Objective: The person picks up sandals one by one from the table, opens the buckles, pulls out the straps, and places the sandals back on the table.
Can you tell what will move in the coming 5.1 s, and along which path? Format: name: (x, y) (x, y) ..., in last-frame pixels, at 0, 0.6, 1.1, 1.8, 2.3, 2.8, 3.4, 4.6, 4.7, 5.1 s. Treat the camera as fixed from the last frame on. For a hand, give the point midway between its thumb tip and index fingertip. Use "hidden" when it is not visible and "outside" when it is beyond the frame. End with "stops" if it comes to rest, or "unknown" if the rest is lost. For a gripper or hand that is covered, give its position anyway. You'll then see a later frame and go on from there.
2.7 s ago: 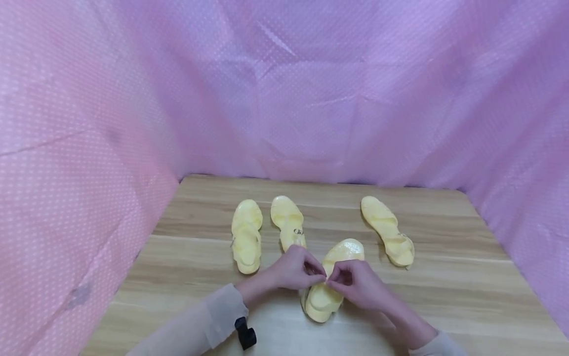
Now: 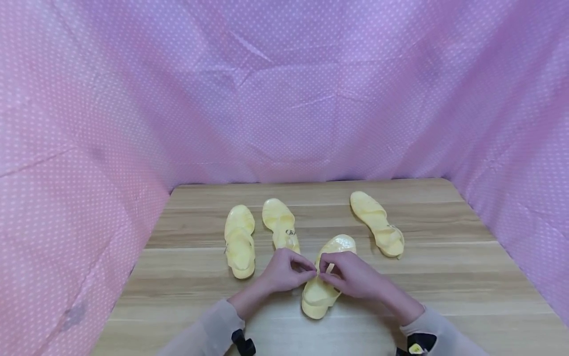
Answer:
pale yellow sandal: (327, 276) (327, 276) (328, 275) (327, 275) (326, 275) (326, 276) (327, 275) (327, 276) (327, 275) (330, 260)
left hand: (315, 276) (315, 276) (315, 275) (316, 276) (315, 276) (314, 276) (315, 276) (318, 284) (319, 293) (325, 286)
right hand: (320, 281) (320, 281) (321, 280) (320, 281) (319, 280) (321, 284) (319, 283) (326, 266) (332, 252) (333, 227)

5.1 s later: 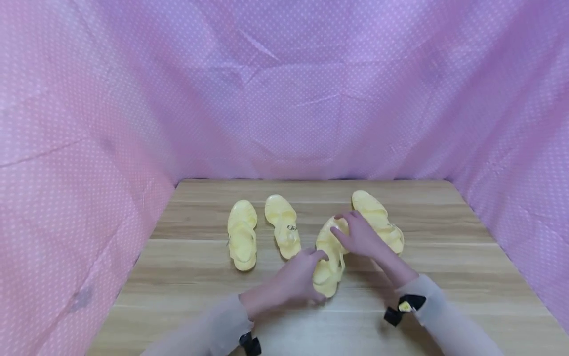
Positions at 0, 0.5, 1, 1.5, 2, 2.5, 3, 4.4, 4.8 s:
pale yellow sandal: (331, 255) (327, 223) stops
pale yellow sandal: (379, 222) (379, 222) (378, 220) (370, 215) (383, 210) (339, 265) (322, 280) stops
left hand: (325, 281) (326, 247) (345, 222) (362, 216) (365, 213) (320, 273) (308, 295) (339, 278) (338, 278)
right hand: (334, 224) (325, 198) (371, 202) (380, 235) (395, 238) (358, 284) (339, 299) (341, 277) (342, 277)

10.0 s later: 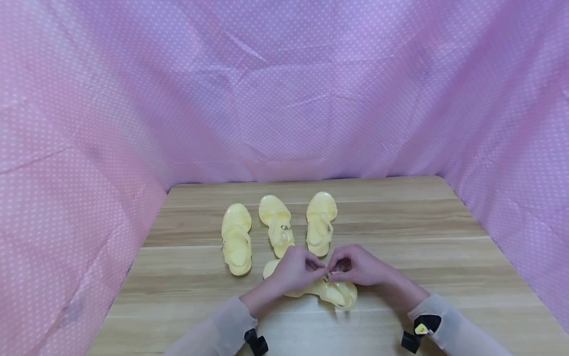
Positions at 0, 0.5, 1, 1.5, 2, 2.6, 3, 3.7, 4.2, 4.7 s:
left hand: (325, 276) (321, 280) (323, 279) (326, 279) (326, 280) (323, 280) (327, 280) (325, 278) (322, 270) (334, 266)
right hand: (328, 280) (329, 280) (329, 281) (328, 282) (327, 281) (328, 280) (328, 281) (328, 280) (328, 278) (340, 260)

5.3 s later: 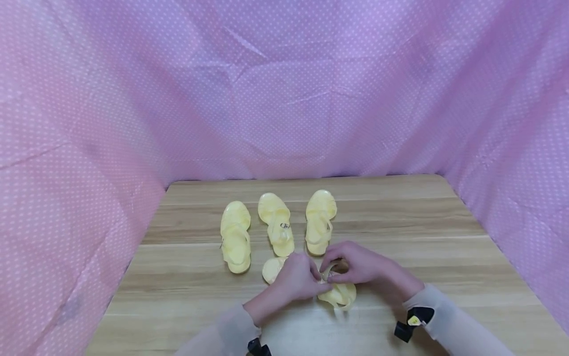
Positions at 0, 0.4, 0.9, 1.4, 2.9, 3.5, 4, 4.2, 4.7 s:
left hand: (325, 289) (319, 286) (318, 282) (318, 286) (320, 280) stops

